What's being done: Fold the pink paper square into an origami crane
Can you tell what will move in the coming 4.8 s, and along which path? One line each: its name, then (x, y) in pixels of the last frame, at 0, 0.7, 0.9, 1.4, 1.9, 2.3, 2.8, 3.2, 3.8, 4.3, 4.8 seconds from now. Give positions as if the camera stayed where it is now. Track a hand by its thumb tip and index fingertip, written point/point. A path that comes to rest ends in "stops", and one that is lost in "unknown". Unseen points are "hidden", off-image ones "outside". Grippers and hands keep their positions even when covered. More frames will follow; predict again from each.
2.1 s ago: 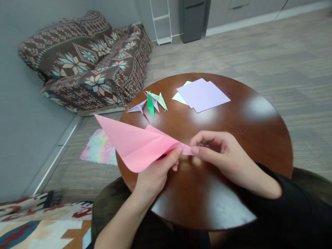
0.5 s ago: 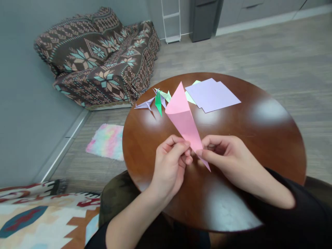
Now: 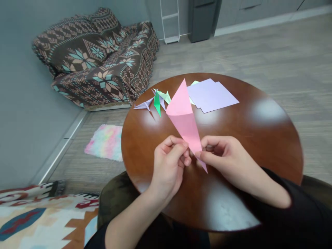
pink paper square: (185, 122) (184, 124) (187, 122) (189, 128) (182, 121) (190, 123) (189, 122) (195, 136) (195, 143) (193, 149) (193, 152)
left hand: (191, 142)/(184, 147) (193, 142)/(185, 148) (194, 143)/(187, 148) (199, 143)/(196, 151) (193, 141)/(192, 142) (197, 145)/(198, 148) (195, 144)/(194, 148) (211, 158)/(208, 158) (183, 139)/(179, 134) (189, 147)/(187, 126) (192, 145)/(179, 118)
right hand: (194, 158)/(201, 163) (194, 157)/(201, 162) (194, 156)/(201, 161) (196, 156)/(200, 163) (199, 140)/(203, 154) (198, 147)/(200, 150) (200, 141)/(202, 149) (201, 143)/(204, 144) (204, 141)/(201, 144) (203, 139)/(205, 147) (201, 140)/(213, 149)

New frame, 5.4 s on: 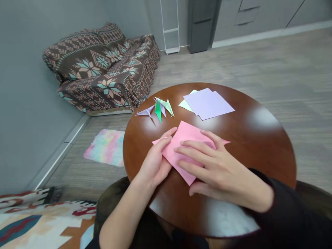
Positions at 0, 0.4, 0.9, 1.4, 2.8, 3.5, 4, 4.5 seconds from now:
pink paper square: (187, 147) (183, 138) (190, 135) (191, 147) (188, 146) (191, 150) stops
left hand: (173, 136)/(177, 128) (171, 135)/(175, 129) (172, 133)/(168, 123) (179, 144)/(181, 140) (188, 151)/(191, 137) (183, 142)/(176, 140) stops
right hand: (184, 188)/(180, 169) (197, 155)/(193, 159) (207, 144)/(200, 147) (209, 154)/(201, 160) (203, 144)/(206, 151) (203, 147)/(204, 147) (199, 149)/(201, 156) (199, 148)/(200, 156)

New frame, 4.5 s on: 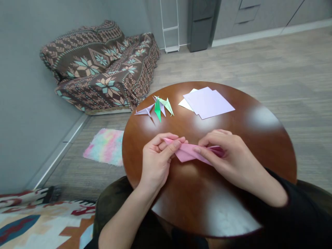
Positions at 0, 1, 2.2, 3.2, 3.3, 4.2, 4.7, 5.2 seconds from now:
pink paper square: (190, 151) (191, 151) (194, 157) (196, 163) (197, 164) (199, 167) (200, 171) (195, 164)
left hand: (182, 141)/(177, 138) (168, 134)/(172, 132) (169, 137)/(173, 138) (184, 146)/(182, 147) (183, 145)/(181, 146) (187, 149)/(186, 153) (191, 152)/(189, 157) (188, 154)/(187, 151)
right hand: (198, 147)/(200, 155) (202, 147)/(205, 157) (200, 154)/(201, 164) (196, 156)/(200, 167) (196, 156)/(200, 167) (194, 156)/(199, 168) (189, 162)/(196, 170) (193, 164)/(199, 172)

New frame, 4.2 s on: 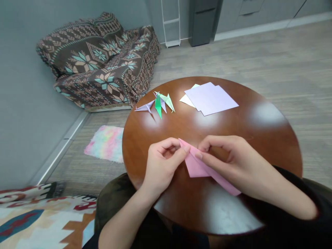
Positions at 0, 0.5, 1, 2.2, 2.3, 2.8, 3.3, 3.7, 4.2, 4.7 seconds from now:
left hand: (189, 146)/(188, 151) (193, 149)/(191, 154) (191, 152)/(189, 148) (198, 155)/(194, 152) (200, 158)/(196, 153) (188, 146)/(182, 137) (196, 154)/(191, 147) (199, 165)/(194, 153) (200, 165)/(191, 149) (199, 163)/(190, 145)
right hand: (196, 154)/(201, 166) (191, 160)/(199, 168) (195, 162)/(202, 170) (196, 161)/(202, 170) (194, 163)/(202, 172) (195, 160)/(202, 170) (198, 158)/(203, 168) (200, 159)/(204, 167) (202, 158)/(204, 166) (203, 160)/(203, 166)

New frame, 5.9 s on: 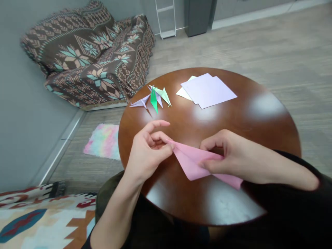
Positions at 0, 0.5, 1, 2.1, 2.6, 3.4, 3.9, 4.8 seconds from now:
pink paper square: (198, 162) (199, 163) (197, 159) (199, 158) (194, 153) (195, 155) stops
left hand: (176, 145)/(168, 126) (160, 133)/(152, 120) (183, 146)/(176, 150) (177, 140)/(172, 148) (187, 142)/(186, 142) (163, 130)/(159, 136) (178, 138)/(171, 144) (192, 147)/(188, 151)
right hand: (206, 167)/(215, 171) (208, 169)/(218, 172) (203, 164)/(210, 170) (198, 155)/(205, 165) (191, 151)/(196, 159) (194, 152)/(200, 160) (193, 151)/(199, 161) (195, 154)/(198, 162)

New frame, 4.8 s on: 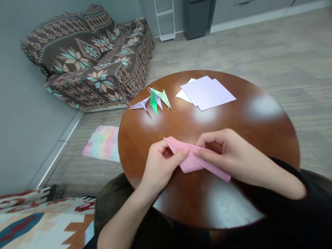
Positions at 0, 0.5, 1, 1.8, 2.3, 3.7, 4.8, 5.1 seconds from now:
pink paper square: (196, 158) (197, 161) (198, 163) (198, 165) (197, 163) (179, 134) (183, 139) (184, 139)
left hand: (192, 149)/(188, 153) (197, 158)/(194, 155) (197, 163)/(188, 147) (186, 156)/(173, 136) (191, 155)/(181, 137) (170, 139)/(166, 136) (172, 140)/(167, 127) (171, 143)/(166, 133)
right hand: (195, 156)/(198, 164) (197, 158)/(200, 166) (198, 158)/(201, 167) (200, 159)/(206, 168) (196, 158)/(201, 167) (207, 140)/(203, 151) (208, 135)/(206, 138) (207, 139)/(211, 132)

